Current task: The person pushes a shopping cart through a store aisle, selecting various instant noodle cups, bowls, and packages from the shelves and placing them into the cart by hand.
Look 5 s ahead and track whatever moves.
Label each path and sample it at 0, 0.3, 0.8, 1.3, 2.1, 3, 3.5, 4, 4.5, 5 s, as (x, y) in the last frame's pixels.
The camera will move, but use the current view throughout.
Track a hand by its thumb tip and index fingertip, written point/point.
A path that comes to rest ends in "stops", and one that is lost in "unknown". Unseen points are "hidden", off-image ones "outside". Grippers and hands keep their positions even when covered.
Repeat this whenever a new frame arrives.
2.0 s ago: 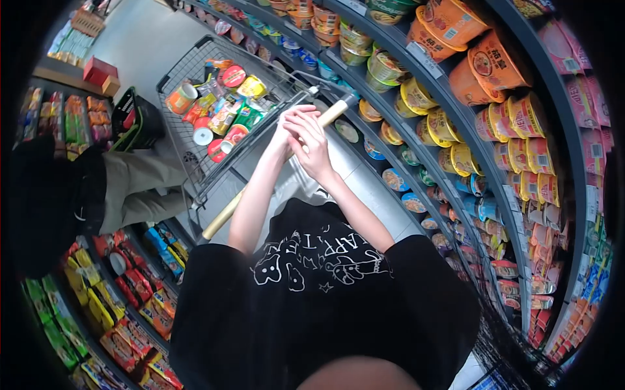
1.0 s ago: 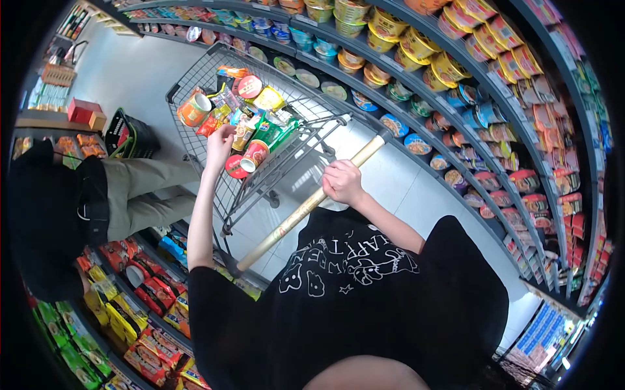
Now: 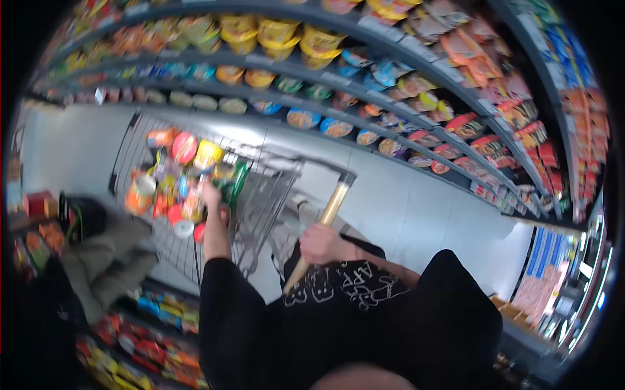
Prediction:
wire shopping cart: (210, 200) (228, 192) (239, 191) (241, 185) (279, 201) (272, 215) (272, 231) stops
orange noodle cup: (141, 193) (141, 193) (141, 193) (141, 193) (141, 193) (197, 242) (190, 250) (187, 256) (180, 260) (175, 267)
blue noodle cup: (184, 185) (184, 185) (184, 185) (184, 185) (184, 185) (184, 185) (184, 185) (184, 185) (221, 230) (175, 269)
red noodle cup with yellow-labelled lid: (212, 198) (238, 205) (294, 250) stops
left hand: (216, 188)/(209, 182) (242, 209)/(233, 197) (247, 245)/(237, 235) (262, 243)/(260, 235) (258, 286)/(260, 275) (190, 278)/(179, 255) (172, 280)/(159, 260) (161, 275)/(160, 263) (154, 270)/(156, 261) (166, 275)/(161, 246)
right hand: (306, 250)/(311, 249) (341, 228)/(344, 227) (363, 208)/(365, 204) (351, 241)/(352, 219) (435, 260)/(437, 244) (419, 319)/(423, 317) (357, 353)/(369, 354) (217, 218)/(228, 199) (227, 211)/(229, 211) (191, 277)/(190, 273)

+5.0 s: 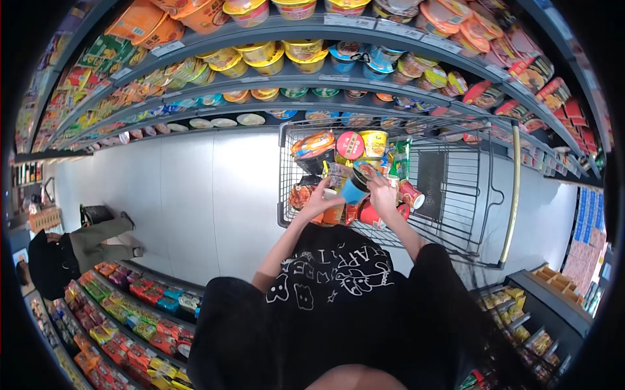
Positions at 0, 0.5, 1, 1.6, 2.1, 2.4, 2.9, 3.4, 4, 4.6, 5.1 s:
wire shopping cart: (391, 183) (396, 177) (405, 183) (398, 185) (398, 182) (400, 181) (416, 186) (416, 186) (416, 186) (437, 195) (415, 187)
blue noodle cup: (355, 185) (354, 88) (346, 51) (347, 51) (347, 51) (347, 51) (347, 51) (347, 51) (347, 51) hidden hidden
pink and black instant rice bowl: (311, 166) (311, 166) (311, 166) (311, 166) (315, 165) (319, 159) (401, 178) (447, 231) (481, 216) (536, 243) (548, 220)
left hand: (340, 199)/(331, 178) (370, 115)/(343, 82) (368, 53)/(334, 30) (313, 146)/(307, 147) (312, 144)/(316, 151) (312, 146)/(313, 152) (394, 200)/(378, 217) (473, 222)/(467, 208) (493, 236)/(481, 200) (520, 214)/(523, 203) (496, 187)/(491, 195)
right hand: (372, 187)/(370, 185) (389, 224)/(395, 220) (384, 233)/(385, 235) (384, 232)/(385, 232) (384, 234)/(385, 235) (383, 236)/(385, 237) (470, 216)/(449, 191) (477, 249)/(473, 237) (533, 268)/(526, 235) (543, 260)/(539, 250) (554, 230)/(555, 224)

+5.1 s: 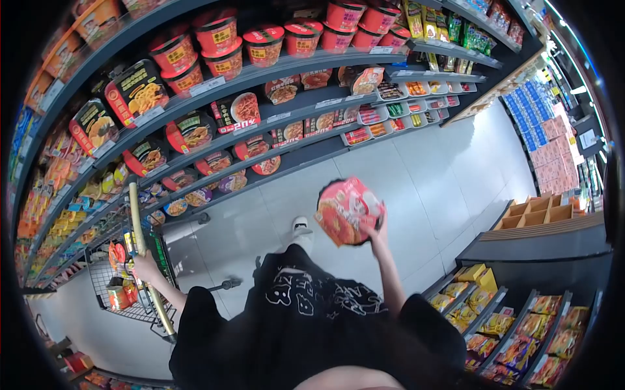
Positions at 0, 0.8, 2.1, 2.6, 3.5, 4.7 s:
wire shopping cart: (135, 271) (165, 257) (237, 233) (244, 231) (228, 233) (171, 279)
pink and black instant rice bowl: (350, 212) (326, 85) stops
red noodle cup with yellow-labelled lid: (249, 254) (249, 254) (249, 254) (249, 254) (246, 252) (164, 216)
left hand: (147, 250)/(142, 261) (206, 253)/(207, 263) (315, 211)/(297, 209) (250, 243)/(244, 249) (257, 254)/(245, 262) (205, 238)/(165, 243)
right hand: (362, 225)/(383, 203) (329, 83)/(332, 79) (300, 184)/(291, 182) (314, 174)/(308, 174) (290, 186)/(284, 186) (169, 208)/(164, 194)

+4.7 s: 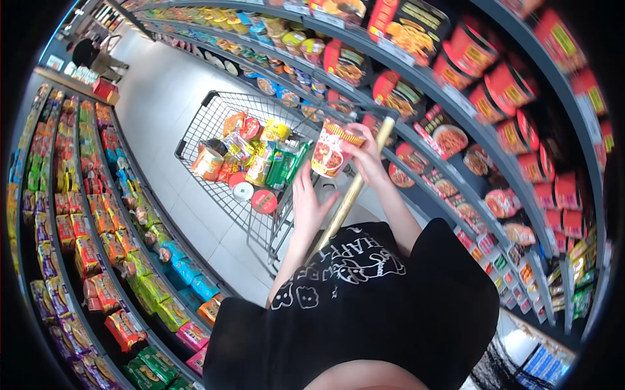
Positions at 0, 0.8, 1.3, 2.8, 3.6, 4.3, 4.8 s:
wire shopping cart: (264, 171) (202, 116) (188, 109) (184, 94) (172, 101) stops
red noodle cup with yellow-labelled lid: (334, 148) (241, 24) (281, 25) (290, 27) stops
golden yellow noodle cup: (259, 171) (259, 171) (259, 171) (194, 102) (193, 51) (250, 23) (275, 24)
left hand: (334, 195)/(306, 161) (210, 111)/(218, 121) (195, 103)/(199, 113) (205, 115)/(193, 113) (187, 65)/(207, 64) (196, 71)/(208, 67) (196, 71)/(207, 67)
right hand: (342, 145)/(349, 128) (256, 55)/(267, 28) (284, 31)/(306, 22) (205, 98)/(208, 86) (187, 56)/(192, 31) (258, 34)/(252, 13) (268, 24)/(283, 14)

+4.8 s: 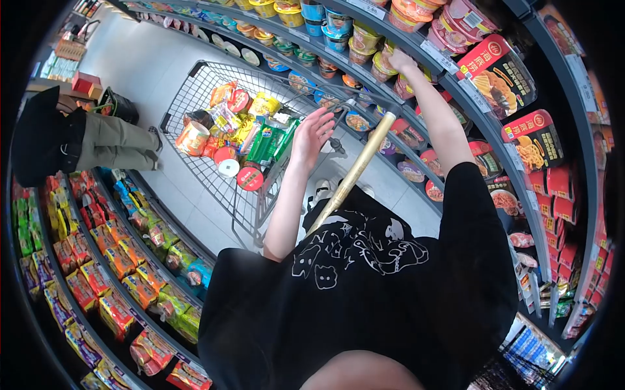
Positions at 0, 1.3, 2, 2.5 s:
wire shopping cart: (244, 141) (261, 124) (268, 121) (272, 127)
left hand: (314, 116)/(324, 109) (254, 165)/(241, 180) (261, 171)/(239, 183) (260, 167)/(236, 180)
right hand: (382, 51)/(395, 41) (329, 155)/(325, 133) (335, 156)/(334, 136) (336, 162)/(333, 139)

